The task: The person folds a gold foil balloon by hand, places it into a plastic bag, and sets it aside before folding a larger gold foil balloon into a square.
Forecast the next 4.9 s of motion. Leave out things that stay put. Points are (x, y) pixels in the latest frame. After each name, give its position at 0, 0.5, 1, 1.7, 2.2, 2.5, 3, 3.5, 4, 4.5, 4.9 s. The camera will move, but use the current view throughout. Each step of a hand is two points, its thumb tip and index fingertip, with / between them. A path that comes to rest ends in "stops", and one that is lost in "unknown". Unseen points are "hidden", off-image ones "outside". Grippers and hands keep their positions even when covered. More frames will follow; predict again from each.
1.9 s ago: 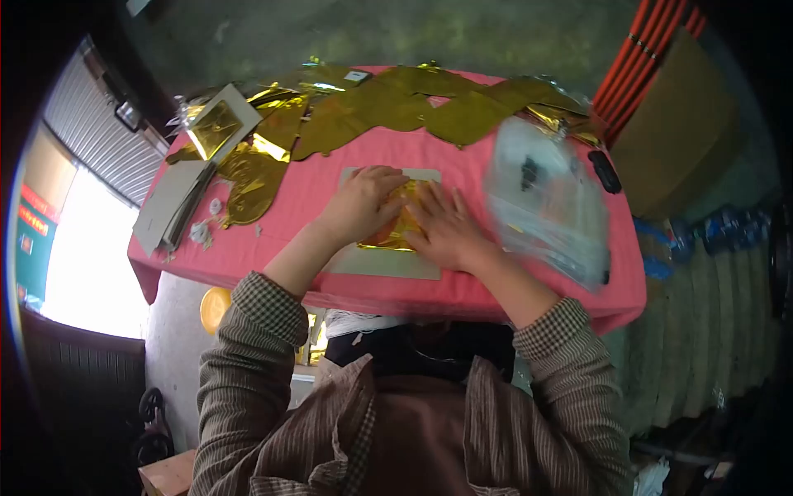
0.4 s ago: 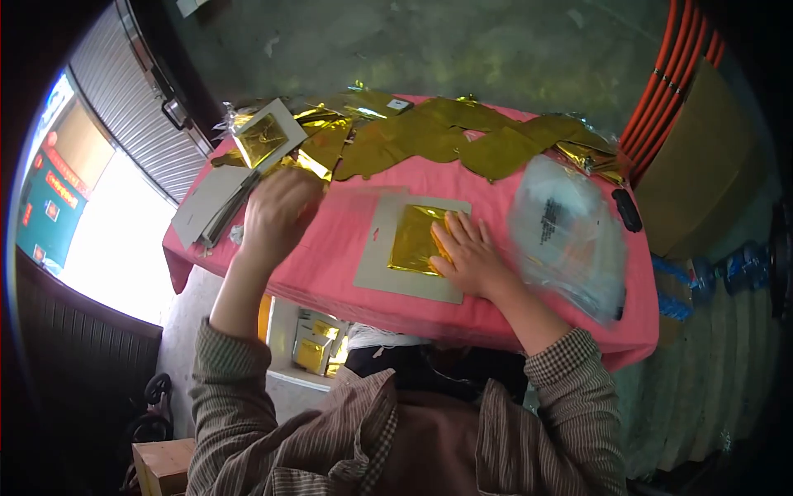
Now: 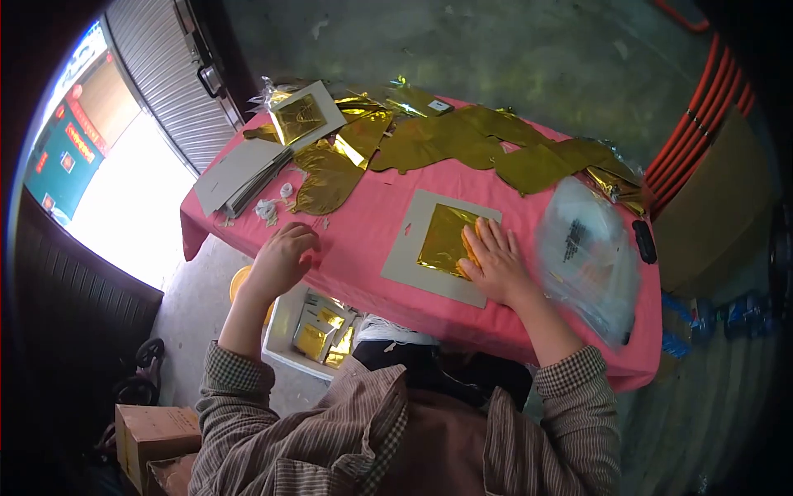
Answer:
grey cardboard backing card: hidden hidden hidden hidden hidden hidden hidden (415, 188) (332, 144) (235, 179) (241, 175)
left hand: (307, 257)/(314, 250) (404, 248)/(406, 234) (417, 235)/(403, 226) (420, 196)/(417, 203) (418, 187)/(420, 194) (416, 190)/(421, 192) (421, 184)/(427, 193) (425, 181)/(419, 187) (284, 123)/(288, 116) (204, 159)/(212, 151) (219, 154)/(211, 147)

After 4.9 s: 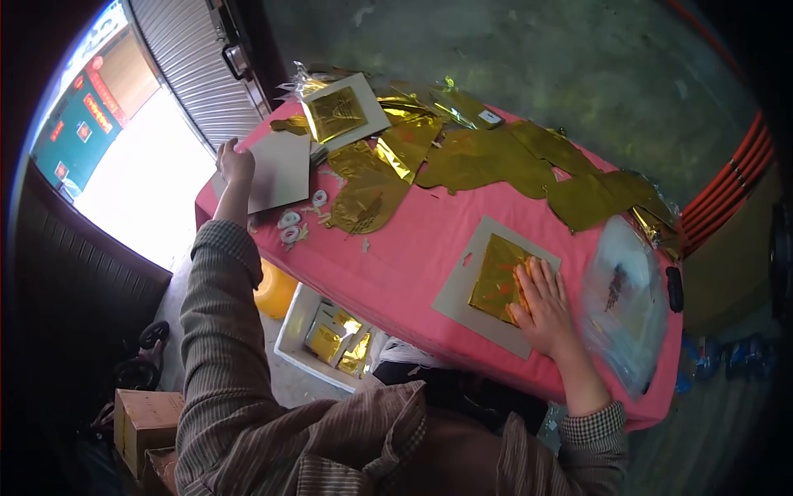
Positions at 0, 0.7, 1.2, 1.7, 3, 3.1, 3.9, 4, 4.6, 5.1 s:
folded square gold foil balloon: (502, 280) (504, 280) (504, 282) (505, 284) hidden hidden hidden hidden (478, 282) (478, 281)
grey cardboard backing card: (496, 285) (498, 286) (497, 288) (496, 283) hidden hidden hidden hidden (469, 286) (470, 286)
clear plastic bag with warning text: hidden hidden hidden hidden hidden hidden (399, 266) (399, 267) (384, 258) (402, 263)
left hand: (242, 147)/(234, 137) (458, 280)/(465, 251) (465, 257)/(460, 240) (470, 248)/(460, 247) (427, 239)/(422, 232) (426, 239)/(421, 232) (428, 251)/(429, 246) (425, 256)/(427, 248) (430, 263)/(422, 254) (449, 268)/(440, 261)

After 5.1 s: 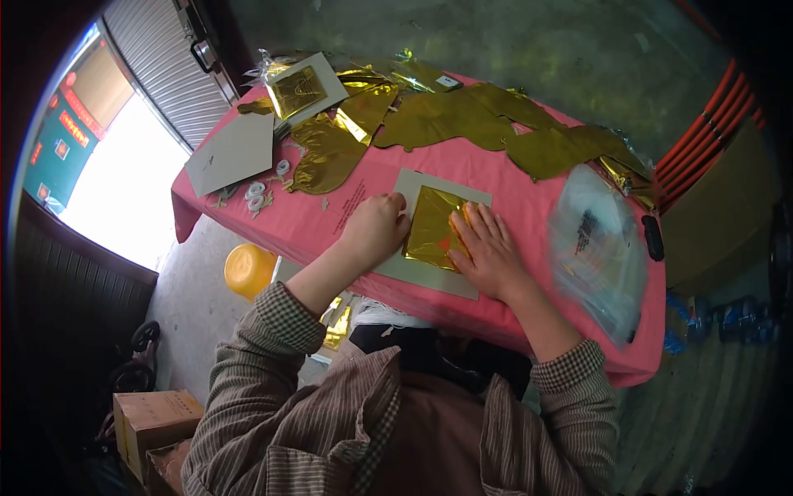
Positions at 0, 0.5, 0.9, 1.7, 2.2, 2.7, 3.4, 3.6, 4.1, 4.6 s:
folded square gold foil balloon: (436, 228) (437, 229) (443, 231) (448, 232) (456, 235) (455, 235) (440, 224) (433, 221) (437, 227) (429, 220)
grey cardboard backing card: (429, 233) (431, 233) (436, 235) (439, 235) (445, 234) (444, 235) (425, 225) (418, 221) (420, 222) (419, 215)
clear plastic bag with warning text: (359, 215) (375, 214) (379, 209) (381, 214) (411, 218) (408, 221) (417, 221) (414, 219) (420, 222) (418, 216)
left hand: (405, 216)/(396, 210) (422, 221)/(414, 217) (426, 242)/(428, 214) (420, 243)/(410, 196) (454, 262)/(451, 212) (455, 265)/(453, 213) (464, 261)/(463, 211) (466, 261)/(465, 209) (450, 280)/(468, 218) (442, 265)/(445, 223)
right hand: (453, 251)/(459, 213) (454, 252)/(458, 214) (453, 254)/(461, 212) (473, 280)/(481, 209) unknown

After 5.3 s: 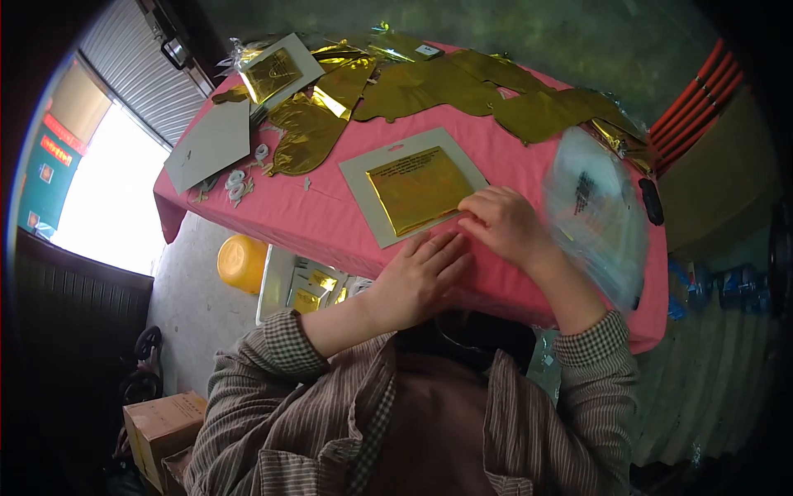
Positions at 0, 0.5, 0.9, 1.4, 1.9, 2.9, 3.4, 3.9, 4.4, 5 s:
folded square gold foil balloon: (419, 190) (412, 182) (413, 179) (421, 172) (412, 175) (417, 179) (420, 194) (425, 199) stops
clear plastic bag with warning text: (415, 188) (409, 180) (411, 180) (420, 172) (411, 174) (414, 178) (417, 193) (424, 197) stops
left hand: (452, 293)/(471, 255) (449, 293)/(471, 252) (450, 288)/(467, 255) (442, 207)/(439, 195) (435, 212)/(429, 208) (429, 219)/(425, 211) (386, 264)/(388, 238) (381, 266)/(389, 241) (383, 261)/(387, 241) (392, 285)/(391, 236)
right hand: (465, 221)/(468, 208) (450, 211)/(454, 213) (470, 224)/(471, 221) (588, 184)/(597, 183) (593, 176)/(596, 176) (486, 194)/(489, 193) (461, 240)/(465, 229) (446, 254)/(446, 246) (456, 272)/(453, 260) (590, 280)/(595, 283)

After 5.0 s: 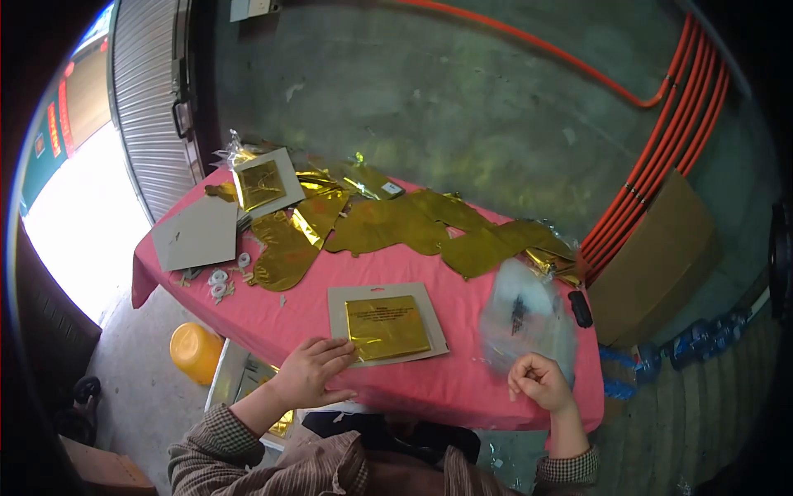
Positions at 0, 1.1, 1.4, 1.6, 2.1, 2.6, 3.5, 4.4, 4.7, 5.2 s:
folded square gold foil balloon: (387, 326) (383, 332) (382, 332) (374, 336) (388, 306) (388, 309) (396, 340) (212, 356) (246, 406) (263, 402)
grey cardboard backing card: (385, 324) (379, 328) (380, 329) (372, 332) (390, 292) (385, 296) (391, 327) (218, 343) (251, 391) (265, 396)
clear plastic bag with warning text: (385, 325) (380, 330) (381, 330) (373, 333) (390, 294) (385, 298) (391, 327) (217, 341) (250, 392) (265, 396)
left hand: (354, 393)/(355, 355) (349, 363)/(347, 359) (339, 354)/(333, 343) (325, 367)/(307, 361) (322, 334)/(314, 330) (343, 329)/(339, 318) (327, 280)/(336, 283) (186, 334)/(204, 330) (216, 402)/(227, 398) (235, 367)/(239, 370)
right hand: (516, 383)/(520, 384) (437, 347)/(440, 344) (438, 341)/(446, 339) (436, 347)/(444, 343) (438, 316)/(439, 322) (437, 319)/(435, 319) (434, 338)/(426, 330) (438, 321)/(428, 325) stops

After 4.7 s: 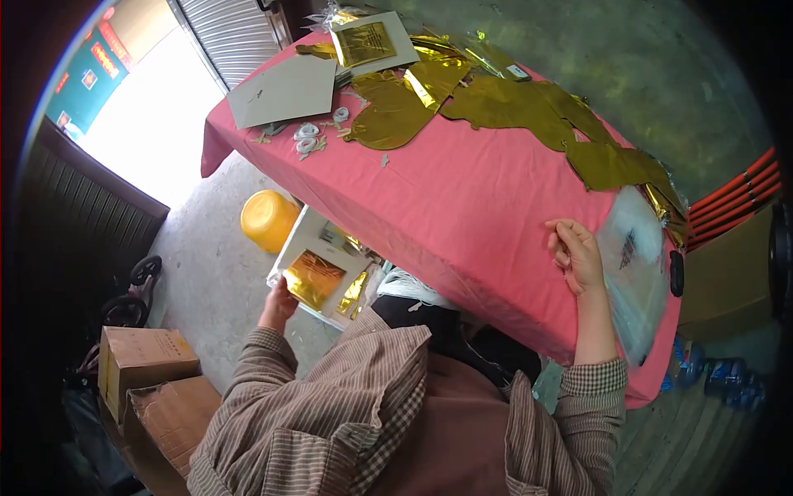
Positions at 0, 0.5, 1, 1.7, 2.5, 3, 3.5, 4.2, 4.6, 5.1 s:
folded square gold foil balloon: (313, 279) (333, 276) hidden hidden hidden hidden hidden hidden hidden hidden
grey cardboard backing card: (322, 263) (337, 269) hidden hidden hidden hidden hidden hidden hidden hidden
clear plastic bag with warning text: (321, 264) (337, 269) hidden hidden hidden hidden hidden hidden hidden hidden
large gold foil balloon: (406, 98) (406, 98) (413, 91) (412, 87) (407, 98) (404, 91) (416, 82) (402, 72) (406, 81) (426, 78)
packaged gold balloon on grey card: (373, 43) (373, 43) (373, 43) (373, 43) (373, 43) (373, 43) (373, 43) (373, 43) (373, 35) (384, 32)
left hand: (281, 273)/(294, 268) (310, 235)/(314, 239) (409, 143)/(400, 132) (404, 126)/(387, 122) (403, 114)/(389, 122) (374, 56)/(370, 70) (408, 107)/(397, 106) (416, 103)/(415, 94) (413, 100)/(419, 86) (407, 77)/(410, 68)
right hand: (560, 225)/(550, 225) (557, 222)/(548, 220) (543, 226)/(539, 224) (486, 210)/(485, 202) (420, 140)/(416, 127) (426, 138)/(423, 132) (413, 93)/(413, 108) (412, 41)/(411, 56) (432, 68)/(430, 80) (465, 62)/(462, 72)

